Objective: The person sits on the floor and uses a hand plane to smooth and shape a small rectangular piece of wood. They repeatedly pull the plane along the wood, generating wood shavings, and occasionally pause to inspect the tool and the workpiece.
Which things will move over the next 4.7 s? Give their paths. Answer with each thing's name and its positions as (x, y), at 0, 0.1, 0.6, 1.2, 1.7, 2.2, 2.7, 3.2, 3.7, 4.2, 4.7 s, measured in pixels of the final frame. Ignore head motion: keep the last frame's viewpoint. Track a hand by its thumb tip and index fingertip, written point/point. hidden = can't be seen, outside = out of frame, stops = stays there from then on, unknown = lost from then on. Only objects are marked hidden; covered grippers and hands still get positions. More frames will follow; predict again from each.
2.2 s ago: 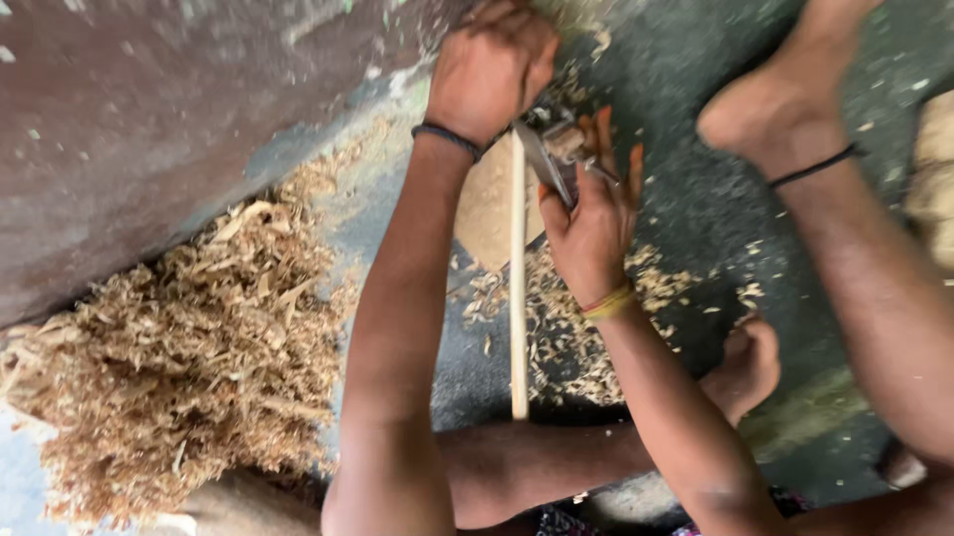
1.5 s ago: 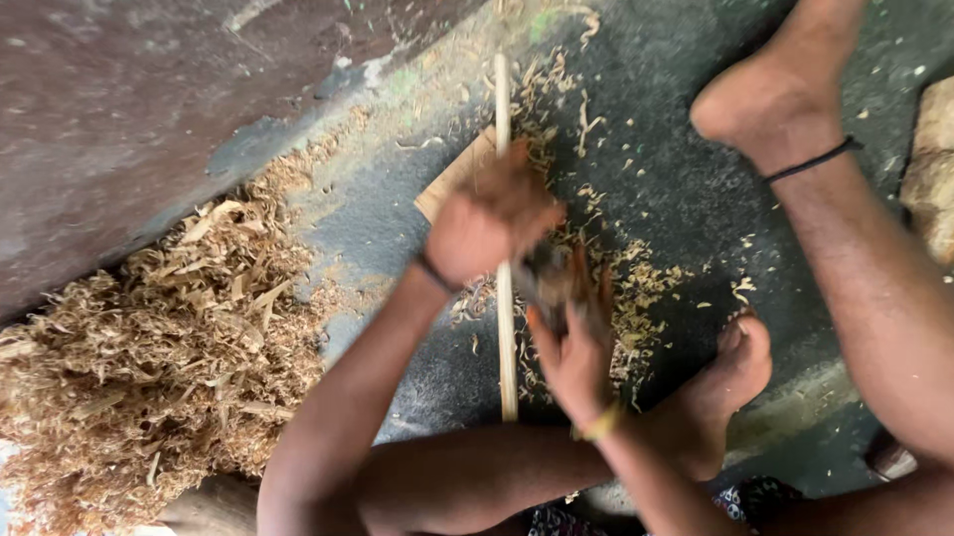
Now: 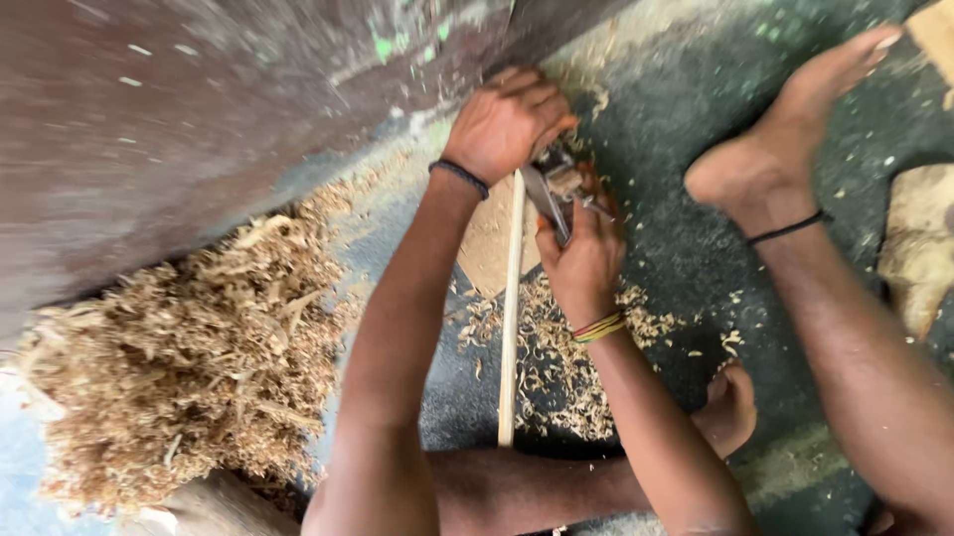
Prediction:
metal hand plane: (552, 182) (544, 183) (528, 214) (550, 286) (556, 309) (552, 337) (533, 321) (564, 324) (544, 327) (564, 215) (566, 378)
left hand: (565, 125)/(552, 111) (562, 126)/(547, 109) (536, 150)/(521, 148) (551, 215)/(550, 215) (584, 252)/(568, 247) (565, 284)/(558, 286) (547, 264)/(545, 260) (582, 263)/(570, 259) (571, 265)/(551, 267) (588, 150)/(584, 143) (587, 329)/(575, 328)
right hand: (547, 221)/(574, 190) (538, 223)/(566, 194) (521, 249)/(543, 219) (538, 309)/(564, 268) (541, 344)/(568, 308) (542, 371)/(568, 333) (528, 363)/(553, 322) (548, 360)/(580, 312) (536, 365)/(566, 324) (557, 259)/(578, 224) (544, 413)/(570, 384)

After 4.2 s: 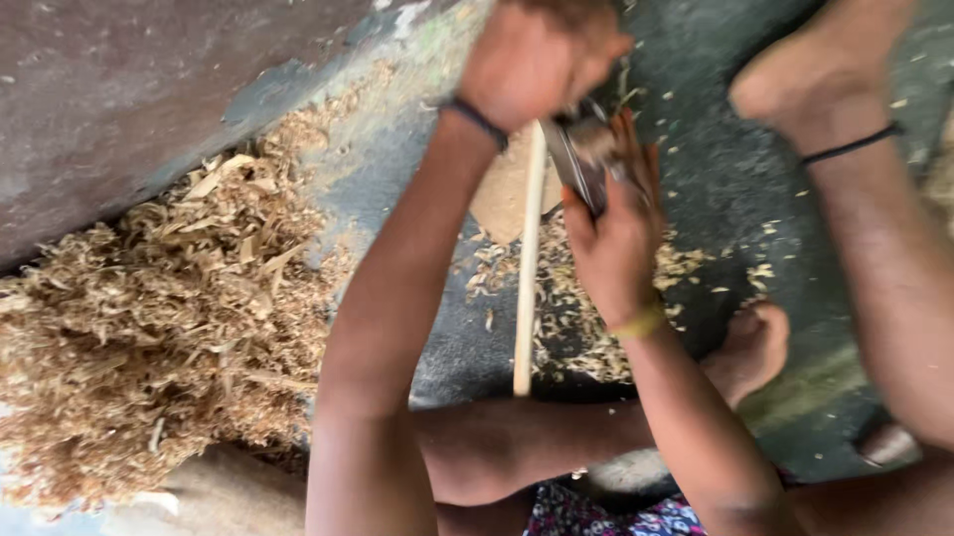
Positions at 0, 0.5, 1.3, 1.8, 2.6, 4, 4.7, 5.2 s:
metal hand plane: (581, 137) (574, 319) (578, 188) (674, 354) (608, 360) (624, 340) (686, 422) (619, 351)
left hand: (613, 55)/(610, 45) (599, 267)/(585, 266) (633, 94)/(621, 73) (602, 278)/(605, 238) (601, 354)/(597, 338) (612, 419)/(609, 421) (630, 384)/(648, 364) (573, 330)/(540, 306)
right hand: (571, 189)/(599, 147) (549, 355)/(577, 324) (554, 209)/(575, 174) (706, 411)/(635, 368) (643, 377)/(581, 372) (649, 368)/(592, 358) (739, 440)/(635, 455) (645, 378)/(592, 365)

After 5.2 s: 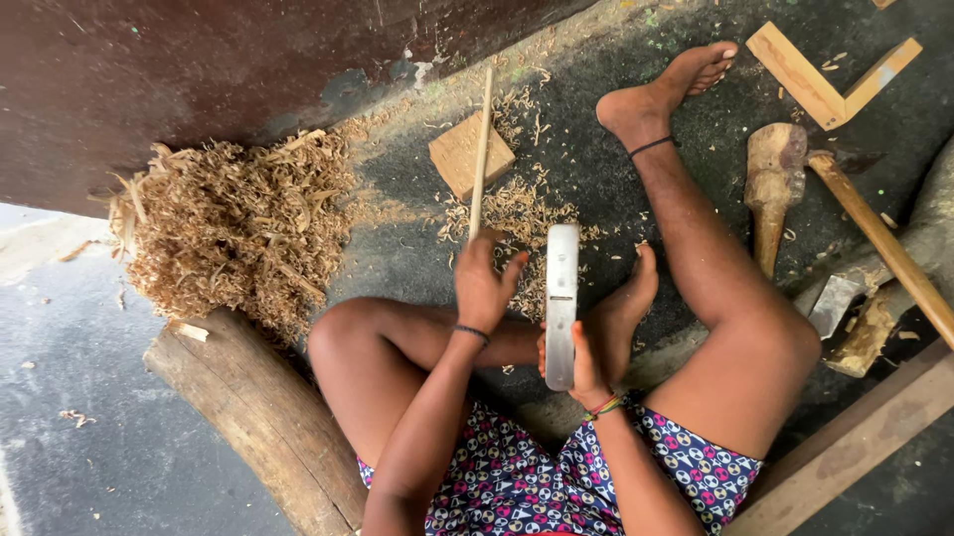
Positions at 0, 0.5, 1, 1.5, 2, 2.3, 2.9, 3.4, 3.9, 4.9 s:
metal hand plane: (562, 307) (556, 309) (557, 301) (555, 295) (551, 295) (554, 293) (543, 278) (565, 199) (536, 236) (496, 219)
long thin wooden strip: (479, 182) (472, 183) (467, 180) (477, 180) (472, 186) (469, 180) (486, 170) (485, 172) (489, 169) (482, 139)
left hand: (520, 257)/(498, 240) (481, 245)/(462, 244) (476, 240)/(461, 245) (493, 245)/(465, 241) (483, 244)/(473, 257) (476, 238)/(464, 249) (490, 232)/(479, 240) (492, 229)/(480, 242) (488, 206)/(468, 201) (521, 181)/(520, 179)
right hand: (581, 323)/(543, 326) (576, 323)/(541, 330) (583, 317)/(541, 327) (574, 312)/(540, 324) (569, 305)/(537, 316) (572, 304)/(543, 314) (556, 291)/(539, 294) (518, 250)/(563, 226) (524, 263)/(544, 252) (480, 250)/(512, 218)

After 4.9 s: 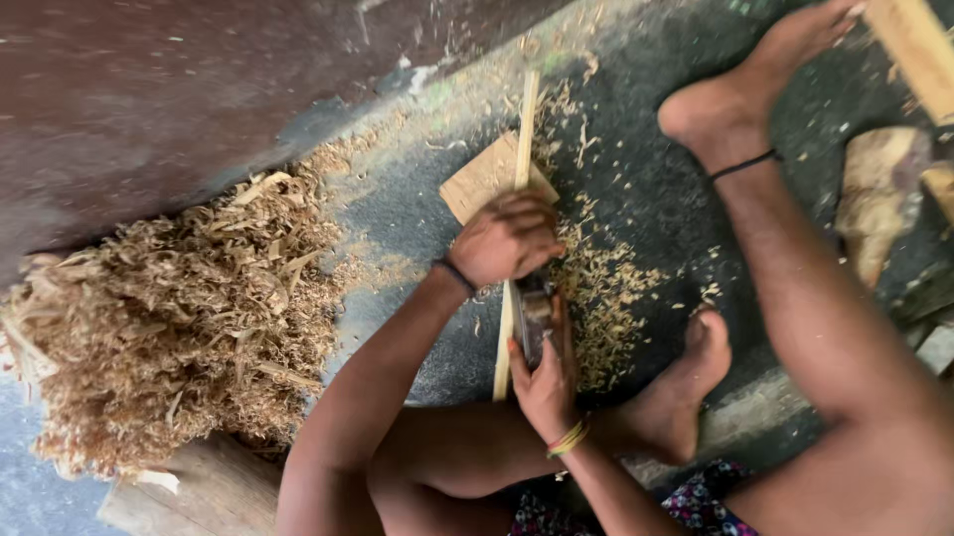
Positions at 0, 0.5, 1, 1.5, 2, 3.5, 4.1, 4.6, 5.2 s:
metal hand plane: (531, 298) (538, 263) (541, 274) (523, 203) (517, 301) (525, 320) (530, 263) (531, 279) (524, 313)
left hand: (560, 246)/(557, 240) (563, 195)/(555, 190) (567, 211)/(561, 210) (544, 130)/(537, 130) (541, 242)/(535, 237) (542, 269)/(536, 264) (547, 205)/(543, 200) (552, 217)/(544, 213) (544, 257)/(532, 257)
right hand: (514, 342)/(553, 302) (527, 296)/(553, 260) (524, 312)/(553, 275) (513, 249)/(542, 199) (508, 346)/(541, 299) (514, 362)/(549, 315) (517, 297)/(537, 265) (514, 317)/(560, 265) (511, 349)/(541, 301)

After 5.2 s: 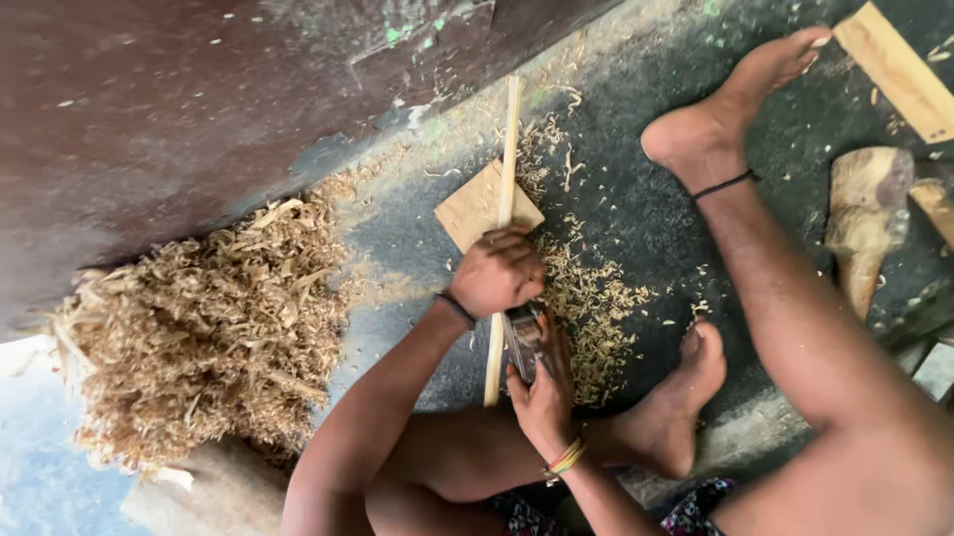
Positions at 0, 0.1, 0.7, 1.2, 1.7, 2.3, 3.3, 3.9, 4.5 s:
metal hand plane: (522, 328) (521, 307) (556, 279) (700, 328) (618, 334) (510, 310) (487, 320) (500, 307) (499, 319)
long thin wooden strip: (504, 223) (504, 223) (504, 223) (472, 283) (488, 312) (487, 303) (463, 200) stops
left hand: (542, 273)/(531, 273) (542, 247)/(533, 245) (495, 218)/(462, 200) (467, 283)/(457, 285) (479, 304)/(470, 304) (478, 361)/(471, 353) (503, 282)/(505, 269) (527, 257)/(518, 257) (532, 277)/(519, 264)
right hand: (510, 363)/(540, 317) (511, 347)/(543, 302) (547, 327)/(568, 289) (676, 371)/(702, 336) (610, 372)/(629, 335) (503, 369)/(524, 339) (484, 364)/(507, 313) (491, 348)/(518, 308) (488, 355)/(516, 318)

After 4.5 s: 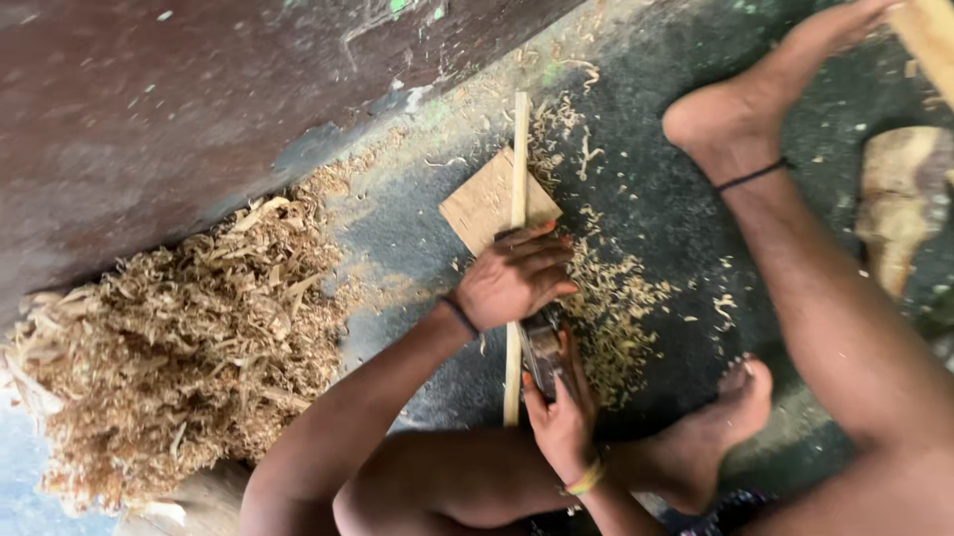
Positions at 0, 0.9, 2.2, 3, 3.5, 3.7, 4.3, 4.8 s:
metal hand plane: (540, 335) (559, 275) (556, 326) (644, 261) (598, 420) (604, 440) (623, 425) (617, 439)
left hand: (575, 291)/(559, 275) (595, 211)/(566, 210) (579, 248)/(560, 257) (480, 190)/(472, 158) (593, 363)/(596, 360) (624, 401)/(605, 371) (609, 426)/(599, 359) (603, 422)/(577, 377)
right hand: (527, 372)/(557, 332) (548, 314)/(584, 271) (542, 360)/(571, 322) (669, 313)/(646, 275) (643, 462)/(586, 436) (631, 459)/(577, 453) (641, 455)/(585, 438) (621, 478)/(608, 441)

